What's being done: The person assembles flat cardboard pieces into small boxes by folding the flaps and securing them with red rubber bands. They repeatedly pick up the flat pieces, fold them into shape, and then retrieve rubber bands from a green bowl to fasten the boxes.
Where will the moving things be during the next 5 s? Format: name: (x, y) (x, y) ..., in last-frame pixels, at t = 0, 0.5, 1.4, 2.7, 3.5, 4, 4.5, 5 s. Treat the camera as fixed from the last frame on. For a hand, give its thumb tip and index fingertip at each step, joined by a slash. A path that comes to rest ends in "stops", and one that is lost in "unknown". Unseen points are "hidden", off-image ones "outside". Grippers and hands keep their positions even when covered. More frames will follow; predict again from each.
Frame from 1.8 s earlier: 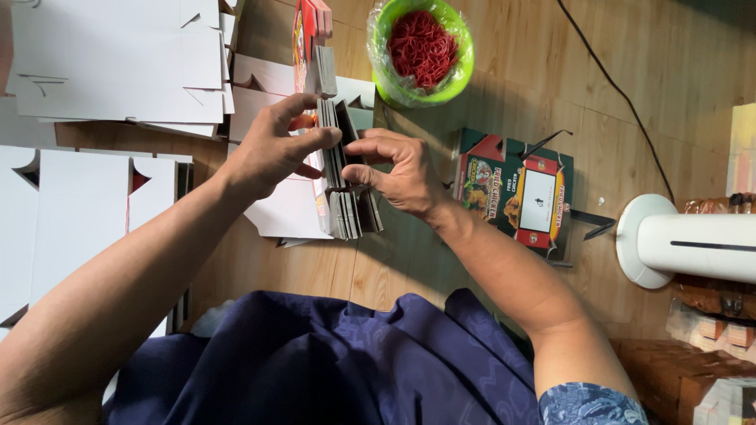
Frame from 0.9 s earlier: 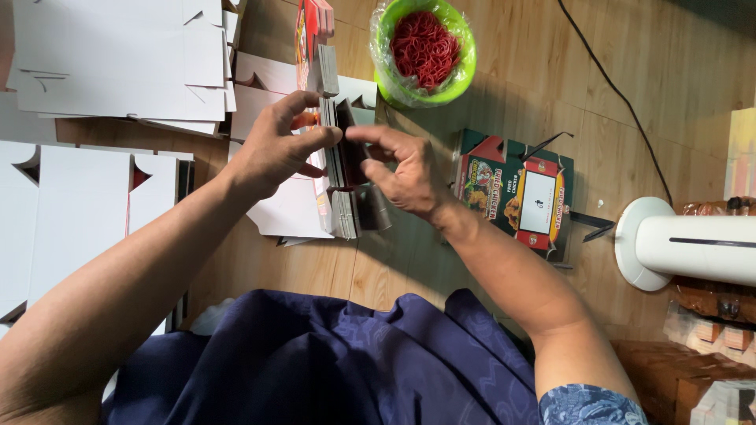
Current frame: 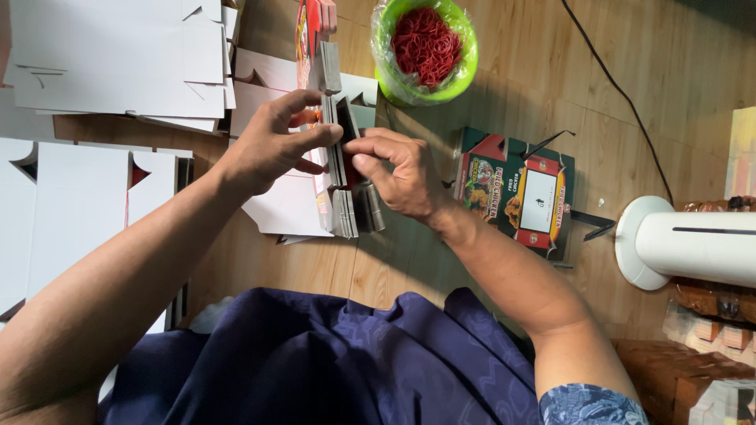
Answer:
right hand: (357, 163)/(351, 149) (347, 176)/(348, 152) (347, 174)/(346, 149) (358, 164)/(350, 142) (345, 175)/(344, 152) (342, 180)/(345, 154) (345, 177)/(346, 154) (348, 173)/(346, 154)

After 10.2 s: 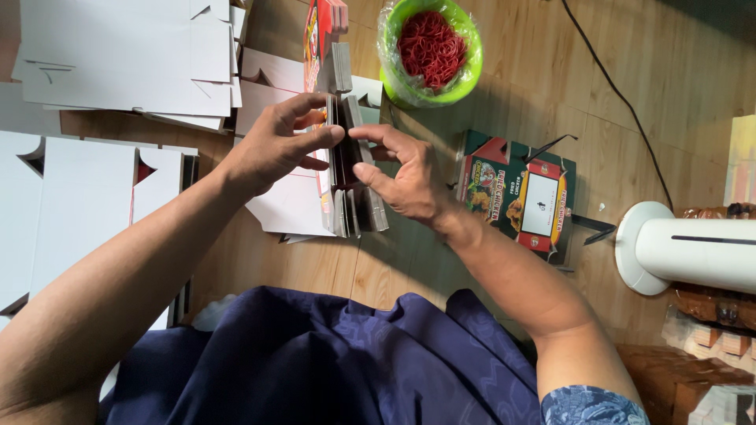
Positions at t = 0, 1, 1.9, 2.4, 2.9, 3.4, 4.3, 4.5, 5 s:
right hand: (359, 169)/(354, 146) (342, 173)/(348, 154) (348, 174)/(350, 153) (361, 169)/(351, 144) (346, 176)/(350, 156) stops

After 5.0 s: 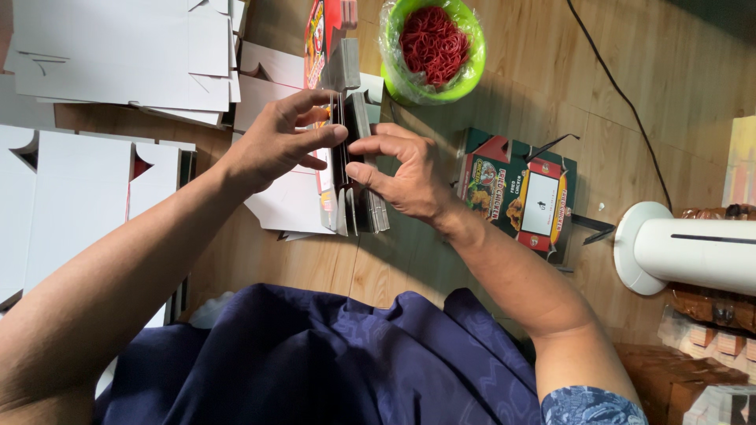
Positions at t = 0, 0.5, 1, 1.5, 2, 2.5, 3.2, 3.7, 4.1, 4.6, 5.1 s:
stack of flat cardboard box blanks: (346, 132) (347, 132) (347, 132) (345, 132) (346, 132) (347, 133) (348, 134) (348, 131) (347, 131) (319, 123) (317, 127)
left hand: (338, 134)/(340, 100) (336, 133)/(340, 101) (336, 132)/(342, 102) (339, 132)/(340, 99) (341, 134)/(339, 101) (339, 136)/(341, 102) (333, 133)/(341, 101) (337, 131)/(342, 101) (339, 133)/(338, 98) (348, 145)/(314, 128) (319, 144)/(310, 125)
right hand: (353, 171)/(355, 150) (365, 164)/(356, 141) (347, 176)/(352, 150) (353, 168)/(353, 149) (346, 173)/(352, 154) (347, 174)/(351, 154) (349, 174)/(352, 153) (355, 159)/(349, 141) (341, 171)/(347, 149) (349, 149)/(348, 122) (321, 146)/(334, 108)

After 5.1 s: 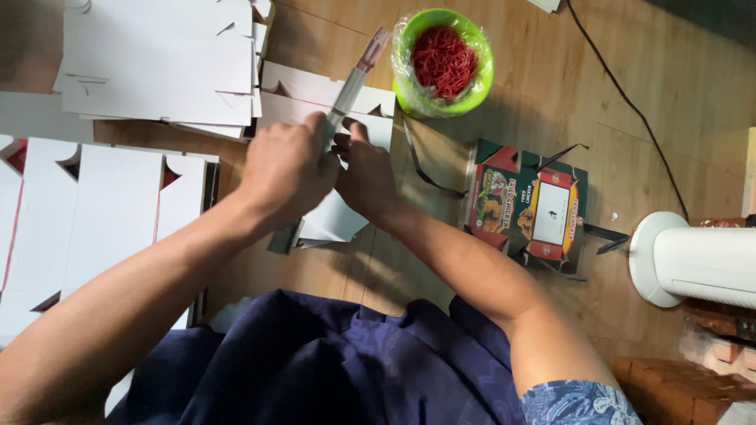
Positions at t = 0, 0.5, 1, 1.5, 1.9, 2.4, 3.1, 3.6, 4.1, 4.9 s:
stack of flat cardboard box blanks: (324, 139) (330, 145) (320, 146) (324, 146) (322, 153) (329, 154) (316, 138) (317, 152) (306, 148) (281, 161)
smaller batch of white cardboard blanks: (159, 52) (159, 52) (159, 52) (159, 52) (159, 52) (159, 52) (159, 52) (159, 52) (159, 52) (20, 9)
left hand: (325, 156)/(316, 138) (328, 174)/(316, 147) (318, 172)/(313, 149) (317, 167)/(316, 152) (326, 166)/(325, 154) (327, 168)/(328, 155) (264, 150)/(273, 136) (275, 162)/(277, 160) (144, 76)/(120, 75) (87, 81)/(24, 59)
right hand: (328, 157)/(340, 121) (336, 137)/(345, 120) (360, 131)/(355, 137) (360, 85)/(356, 89) (364, 99)/(375, 102) (358, 91)/(357, 101) (426, 157)/(423, 158) (386, 182)/(380, 179) (376, 167)/(394, 136) (238, 95)/(253, 81)

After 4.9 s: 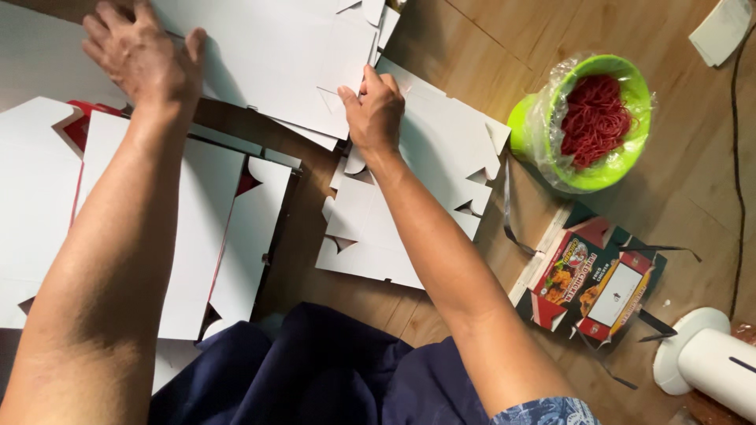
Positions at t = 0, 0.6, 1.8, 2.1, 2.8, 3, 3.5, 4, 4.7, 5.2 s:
stack of flat cardboard box blanks: (408, 189) (408, 189) (402, 171) (404, 172) (433, 172) (467, 197) (456, 190) (441, 186) (479, 199) (479, 165)
smaller batch of white cardboard blanks: (266, 50) (318, 92) (418, 170) (420, 172) hidden hidden hidden hidden hidden hidden
left hand: (194, 40)/(140, 4) (182, 16)/(187, 33) (333, 183)/(315, 161) (349, 187)/(309, 159) (410, 175)/(390, 174) (422, 193)/(407, 177) (401, 191)/(391, 175) (456, 185)/(440, 171) (416, 127)/(398, 140) (334, 78)/(334, 92)
right hand: (339, 91)/(358, 81) (405, 91)/(409, 80) (440, 212)/(455, 216) (441, 214)/(455, 216) (442, 232)/(440, 225) (480, 216)/(470, 210) (484, 175)/(510, 143) (491, 185)/(503, 156) (534, 196)/(536, 169) (523, 182)/(522, 158)

